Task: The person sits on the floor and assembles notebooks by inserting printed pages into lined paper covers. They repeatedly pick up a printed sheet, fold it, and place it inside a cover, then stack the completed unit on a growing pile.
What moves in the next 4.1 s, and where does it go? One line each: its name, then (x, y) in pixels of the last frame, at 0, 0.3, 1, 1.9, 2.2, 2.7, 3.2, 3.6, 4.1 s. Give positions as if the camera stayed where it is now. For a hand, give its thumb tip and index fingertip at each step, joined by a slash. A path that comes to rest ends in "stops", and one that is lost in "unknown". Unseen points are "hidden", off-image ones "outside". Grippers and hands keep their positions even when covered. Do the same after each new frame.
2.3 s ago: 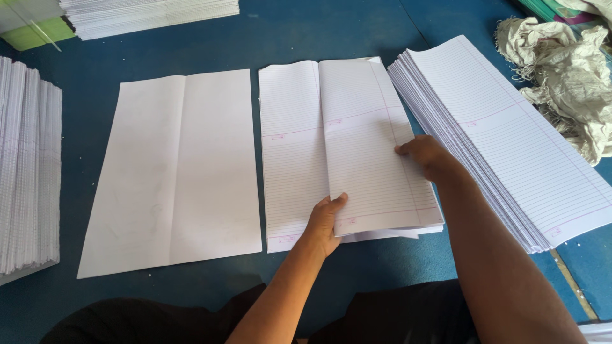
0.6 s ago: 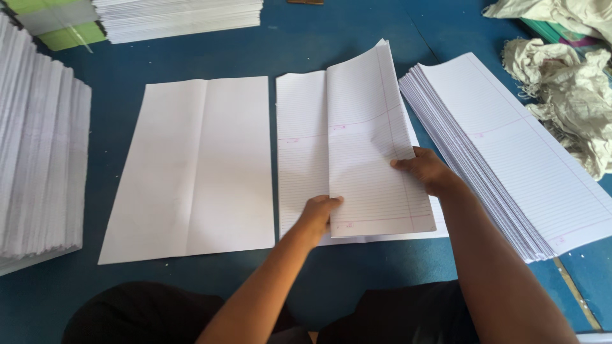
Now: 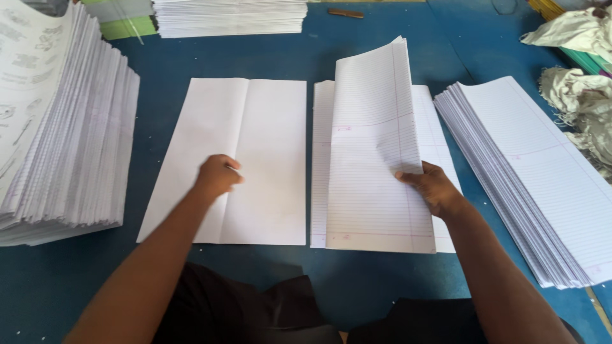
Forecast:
folded lined paper bundle: (375, 155) (347, 158) (339, 170) (339, 171) (340, 171) (336, 166) (289, 153) (267, 156) (278, 156)
printed picture sheet: (235, 158) (235, 158) (235, 161) (234, 160) (233, 160) (232, 162) (223, 157) (219, 153) (233, 148)
left hand: (241, 180)/(237, 170) (184, 185)/(179, 185) (179, 211)/(156, 208) (163, 202)/(152, 203) (177, 200)/(160, 204) (189, 192)/(182, 190) (206, 180)/(204, 177) (216, 184)/(216, 180) (227, 185)/(226, 182)
right hand: (394, 175)/(397, 169) (364, 181)/(370, 177) (356, 196)/(363, 195) (356, 197)/(362, 195) (356, 197)/(363, 194) (356, 191)/(364, 189) (308, 175)/(313, 170) (286, 175)/(289, 172) (283, 174)/(287, 170)

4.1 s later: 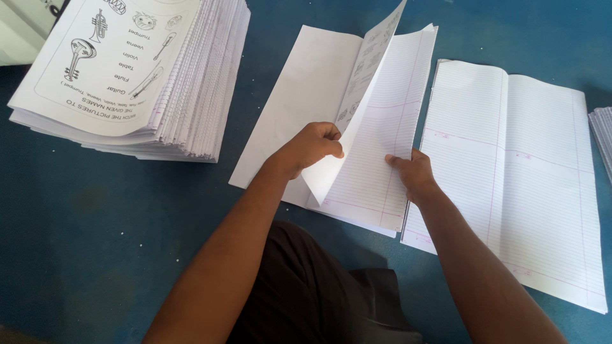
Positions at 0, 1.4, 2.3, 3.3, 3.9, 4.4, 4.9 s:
printed picture sheet: (354, 115) (377, 134) (379, 122) (387, 119) (409, 53) (462, 70) (484, 66)
left hand: (341, 155)/(339, 150) (365, 147)/(354, 154) (342, 139)/(344, 143) (348, 144)/(346, 146) (360, 94)/(365, 92) (399, 117)/(405, 105) (407, 121)/(413, 111)
right hand: (388, 156)/(390, 152) (388, 162)/(386, 162) (402, 152)/(397, 150) (408, 145)/(409, 138) (430, 120)/(427, 110) (486, 138)/(491, 117) (502, 135)/(512, 116)

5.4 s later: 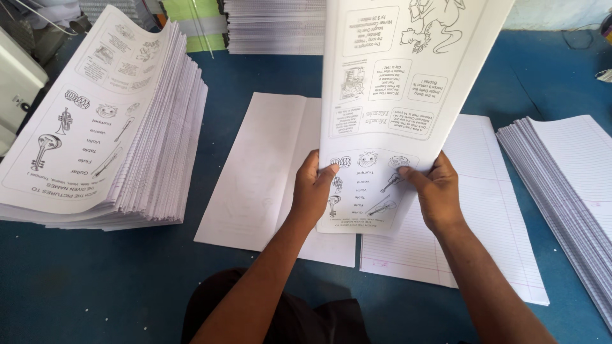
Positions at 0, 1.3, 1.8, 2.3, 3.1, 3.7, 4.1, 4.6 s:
printed picture sheet: (392, 110) (400, 104) (395, 100) (390, 97) (230, 47) (99, 93) (105, 110) (111, 115)
left hand: (336, 166)/(338, 153) (335, 178)/(337, 169) (332, 180)/(336, 172) (324, 178)/(327, 167) (192, 107)/(195, 99) (59, 128)/(61, 121) (69, 133)/(67, 133) (88, 138)/(47, 122)
right hand: (402, 171)/(406, 151) (391, 180)/(388, 173) (390, 184)/(387, 177) (386, 188)/(385, 182) (274, 116)/(276, 92) (122, 157)/(144, 126) (124, 151)/(141, 129) (131, 155)/(160, 132)

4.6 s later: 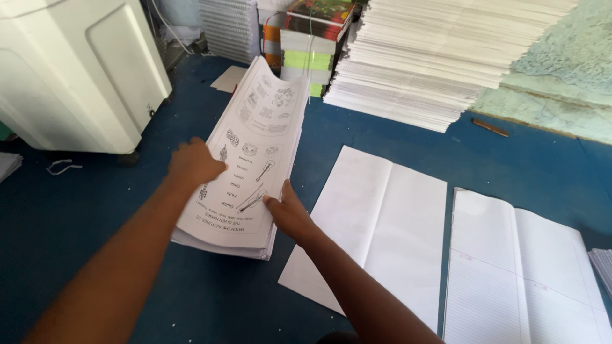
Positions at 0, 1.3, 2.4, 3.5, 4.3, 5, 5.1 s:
printed picture sheet: (249, 153) (245, 153) (230, 144) stops
left hand: (225, 168)/(195, 147) (215, 177)/(203, 178) (375, 220)/(387, 213) (361, 286)/(373, 283) (363, 289)/(372, 288) stops
right hand: (264, 197)/(284, 177) (255, 206)/(290, 185) (441, 249)/(433, 255) outside/(475, 330) outside/(478, 336) outside/(473, 342) outside/(473, 341)

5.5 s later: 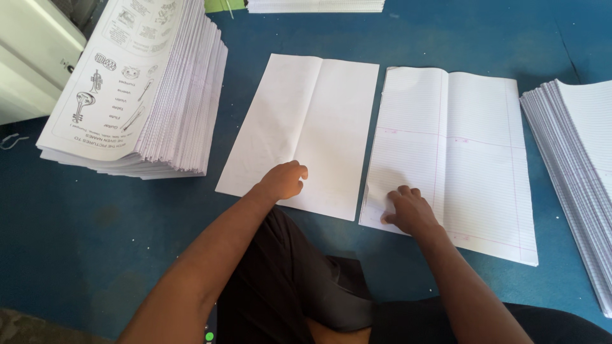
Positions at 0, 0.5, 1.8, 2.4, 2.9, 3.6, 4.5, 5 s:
folded lined paper section: (593, 143) (593, 143) (593, 143) (593, 143) (593, 143) outside (568, 124) (498, 135)
creased lined paper sheets: (446, 157) (446, 157) (446, 158) (446, 158) (447, 162) (445, 163) (445, 162) (421, 160)
left hand: (298, 182)/(303, 179) (355, 185)/(351, 190) (378, 188)/(373, 197) (374, 191)/(375, 197) stops
right hand: (385, 222)/(391, 197) (391, 205)/(397, 193) (387, 208)/(388, 204) (514, 204)/(530, 181) (579, 229)/outside (611, 226)/(608, 231) (587, 162)/(595, 157) (521, 145)/(533, 137)

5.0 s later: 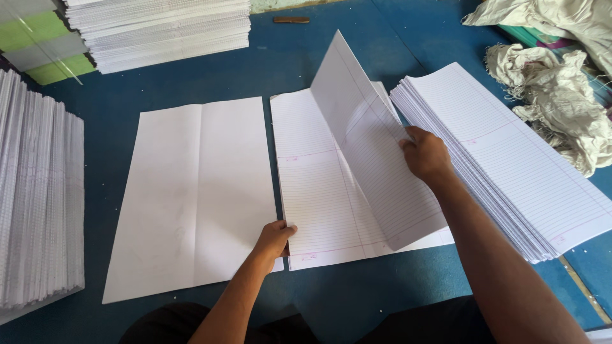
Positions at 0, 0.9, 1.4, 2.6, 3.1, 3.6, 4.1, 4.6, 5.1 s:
folded lined paper section: (376, 143) (383, 154) (386, 159) (389, 165) (394, 160) (412, 151) hidden hidden hidden
creased lined paper sheets: (330, 177) (325, 177) (326, 178) (319, 173) (338, 159) (369, 153) (384, 162) stops
left hand: (295, 226)/(298, 229) (295, 226)/(299, 230) (295, 226)/(300, 230) (300, 218)/(305, 223) (348, 201)/(348, 207) (403, 198)/(404, 205) (376, 211)/(368, 206) (354, 215)/(357, 217) (354, 212)/(355, 214)
right hand: (402, 141)/(408, 130) (406, 149)/(418, 139) (410, 152)/(423, 142) (416, 158)/(430, 149) (417, 158)/(424, 155) (409, 152)/(419, 161) (417, 170)/(422, 158) (407, 171)/(409, 173) (401, 175)/(412, 182)

